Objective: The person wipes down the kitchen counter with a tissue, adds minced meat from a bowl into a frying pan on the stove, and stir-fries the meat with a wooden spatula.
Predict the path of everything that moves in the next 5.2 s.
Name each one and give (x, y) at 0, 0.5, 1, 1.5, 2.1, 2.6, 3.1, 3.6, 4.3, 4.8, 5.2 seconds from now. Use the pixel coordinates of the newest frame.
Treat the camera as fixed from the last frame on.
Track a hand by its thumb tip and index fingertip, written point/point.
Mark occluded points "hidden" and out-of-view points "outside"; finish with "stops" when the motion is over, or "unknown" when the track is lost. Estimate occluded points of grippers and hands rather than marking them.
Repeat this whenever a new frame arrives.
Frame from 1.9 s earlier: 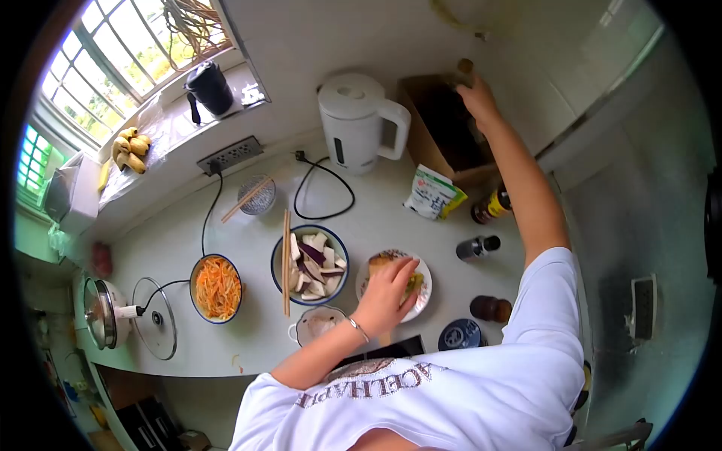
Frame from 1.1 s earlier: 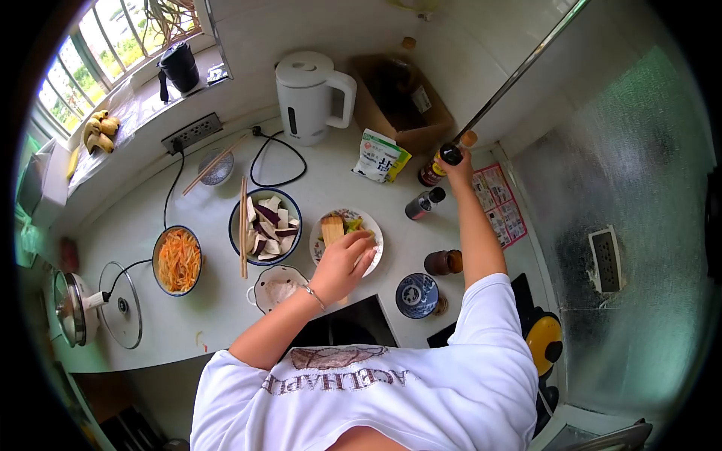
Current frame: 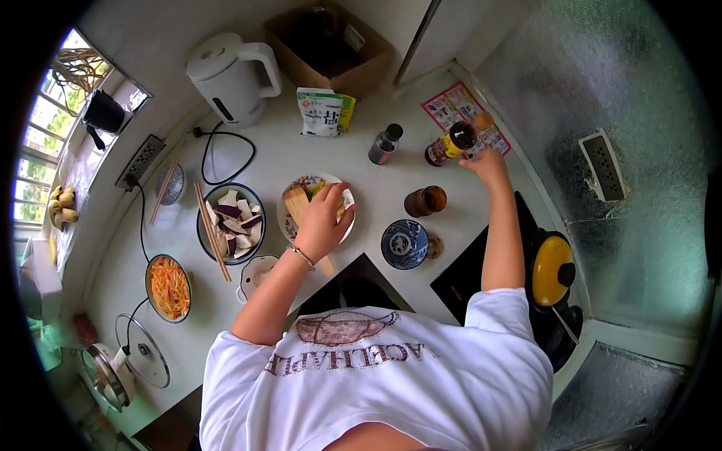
black-capped bottle with red label: (385, 144) (384, 145) (399, 74) (348, 42) hidden hidden hidden hidden hidden hidden hidden
small blue patterned bowl: (404, 244) (404, 244) (404, 244) (404, 244) (404, 244) (404, 244) (404, 243) (390, 232) (383, 175) stops
left hand: (353, 206)/(349, 184) (322, 187)/(315, 162) (305, 198)/(297, 175) (288, 206)/(278, 183) (297, 196)/(289, 170) (356, 215)/(353, 191) (371, 245)/(364, 231) (376, 247)/(360, 226) (328, 264)/(319, 239) (230, 317)/(235, 320) (261, 340)/(273, 354)
right hand: (465, 161)/(477, 140) (384, 146)/(389, 134) (403, 57)/(419, 66) (337, 33)/(351, 28) (338, 37)/(349, 28) (466, 206)/(463, 182) (427, 253)/(434, 247) (407, 248)/(399, 252) (366, 211)/(361, 211) (323, 249)/(329, 258) (320, 292)/(323, 303)

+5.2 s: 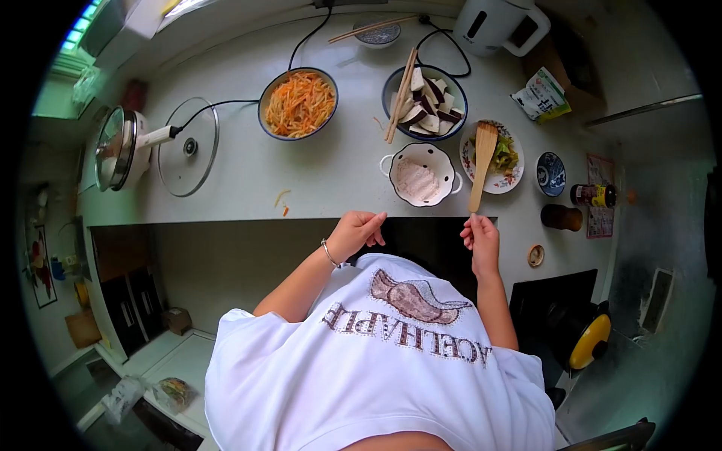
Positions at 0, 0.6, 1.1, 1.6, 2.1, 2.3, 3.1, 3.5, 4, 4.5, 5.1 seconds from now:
bowl of shredded carrot and potato: (298, 104) (298, 104) (298, 104) (266, 122) (230, 201) (197, 235) (127, 306) (112, 295) (88, 241) (95, 198) (95, 193)
left hand: (385, 215)/(380, 237) (250, 162)/(256, 158) (264, 97)/(265, 105) (229, 126)/(232, 135) (201, 221)/(208, 230) (179, 256)/(188, 262) (128, 319)/(134, 323) (114, 308)/(118, 310) (87, 251)/(90, 253) (94, 204)/(96, 208) (94, 197)/(96, 200)
right hand: (476, 215)/(468, 225) (360, 239)/(358, 245) (336, 114)/(338, 114) (314, 121)/(315, 126) (270, 173)/(274, 179) (227, 198)/(232, 202) unknown

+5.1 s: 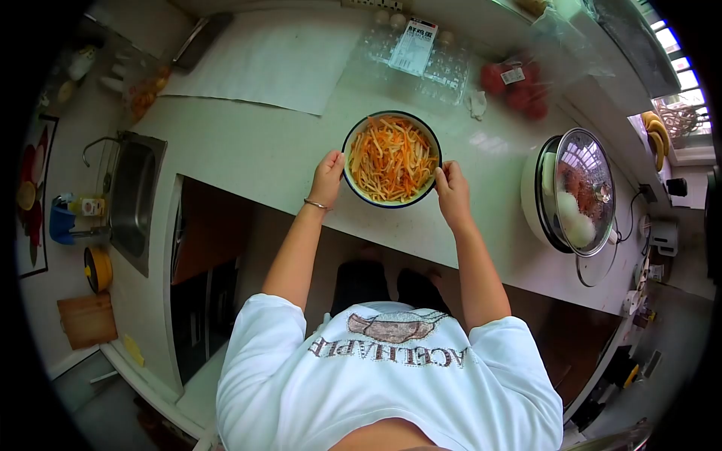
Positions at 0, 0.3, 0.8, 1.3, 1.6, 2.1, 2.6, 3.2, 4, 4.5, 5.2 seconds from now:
bowl of shredded carrot and potato: (391, 159) (392, 154) (401, 136) (413, 148) stops
small clump of carrot and potato shreds: (627, 267) (627, 267) (627, 267) (627, 267) (627, 267) (627, 267) (627, 267) (627, 267) (637, 271) (624, 295) (599, 333)
left hand: (348, 154)/(351, 165) (348, 146)/(349, 158) (356, 125)/(355, 138) (426, 278)/(419, 287) (539, 355)/(530, 362) (578, 365)/(578, 363) (615, 341)/(614, 339) (615, 320)/(615, 317) (611, 316)/(610, 314) (638, 300)/(645, 297) (601, 321)/(606, 314)
right hand: (441, 168)/(444, 174) (438, 164)/(438, 172) (445, 151)/(442, 155) (486, 304)/(484, 301) (539, 365)/(541, 362) (569, 383)/(569, 382) (617, 341)/(619, 340) (634, 269)/(634, 267) (639, 271)/(641, 270) (639, 314)/(641, 313) (617, 308)/(618, 301)

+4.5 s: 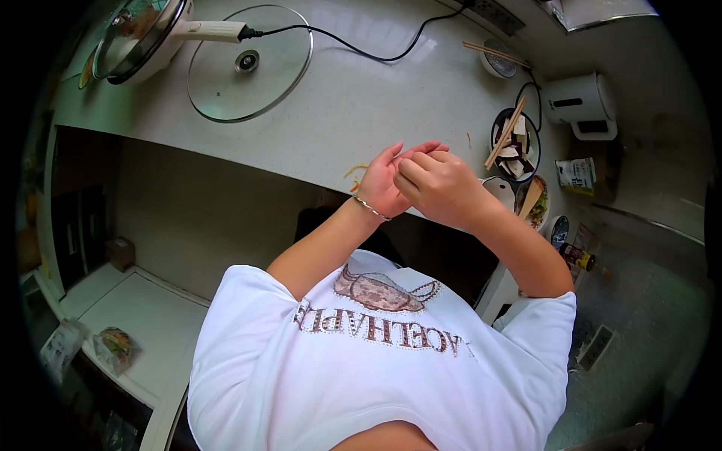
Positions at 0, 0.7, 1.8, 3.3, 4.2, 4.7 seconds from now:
small clump of carrot and potato shreds: (378, 148) (281, 222) (340, 196) (347, 173) (292, 209) (325, 217)
pale potato strip: (355, 169) (355, 169) hidden (383, 156) (293, 202) (326, 210)
left hand: (405, 146)/(441, 142) (276, 194)/(295, 179) (336, 167)/(358, 153) (346, 143)/(372, 132) (285, 185)/(304, 170) (330, 198)/(351, 198)
right hand: (416, 188)/(410, 179) (371, 182)/(361, 162) (359, 183)/(360, 178) (386, 158)/(389, 161) (364, 174)/(361, 162) (367, 175)/(365, 172)

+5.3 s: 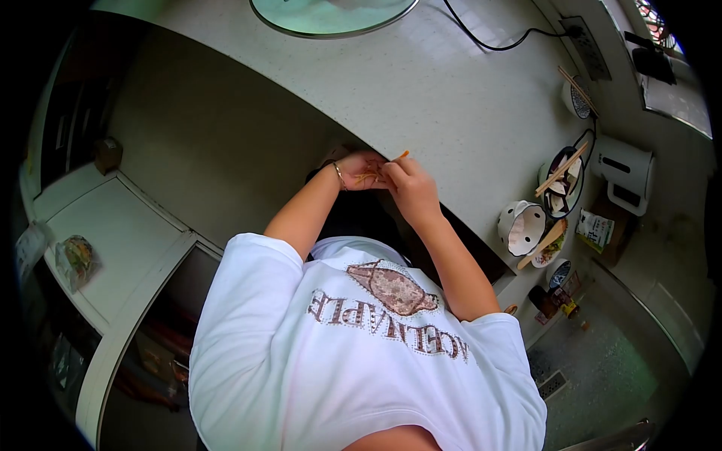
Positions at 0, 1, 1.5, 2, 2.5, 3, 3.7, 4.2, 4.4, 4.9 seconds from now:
small clump of carrot and potato shreds: (368, 175) (226, 249) (76, 283) hidden hidden hidden hidden hidden hidden hidden
small orange carrot piece: (403, 154) (236, 235) (78, 271) hidden hidden hidden hidden hidden hidden hidden
left hand: (383, 156)/(397, 166) (216, 207)/(226, 218) (65, 275)/(58, 261) (50, 279)/(52, 278) (51, 305)/(48, 289) (49, 312)/(49, 304) unknown
right hand: (394, 175)/(393, 170) (231, 245)/(221, 243) (62, 247)/(60, 243) (49, 233)/(49, 233) (48, 261)/(48, 263) (56, 269)/(55, 268) unknown

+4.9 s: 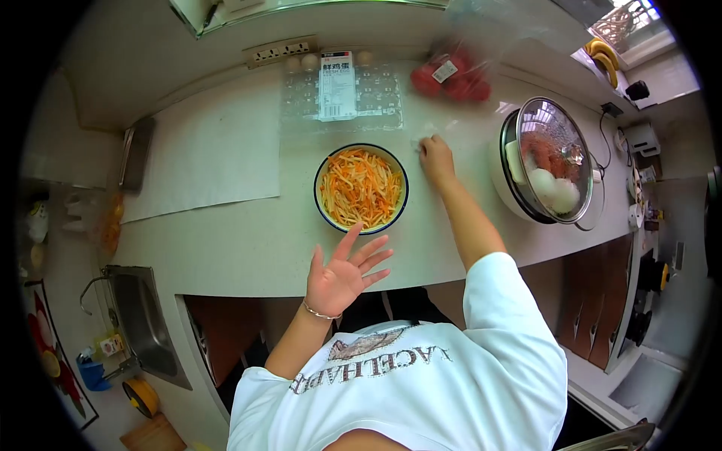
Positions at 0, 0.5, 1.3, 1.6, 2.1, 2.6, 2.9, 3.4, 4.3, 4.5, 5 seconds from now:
crumpled white tissue: (424, 141) (475, 239) (582, 374) (587, 380) (630, 295) (630, 241) (621, 217) (618, 182) (636, 217) (636, 226) (630, 251)
right hand: (425, 149)/(423, 144) (478, 243)/(479, 235) (579, 384)/(586, 380) (590, 384)/(594, 378) (633, 299)/(632, 295) (632, 248)/(634, 242) (624, 223)/(624, 219) (623, 186)/(621, 183) (640, 220)/(638, 215) (641, 227)/(638, 220) (633, 252)/(633, 249)

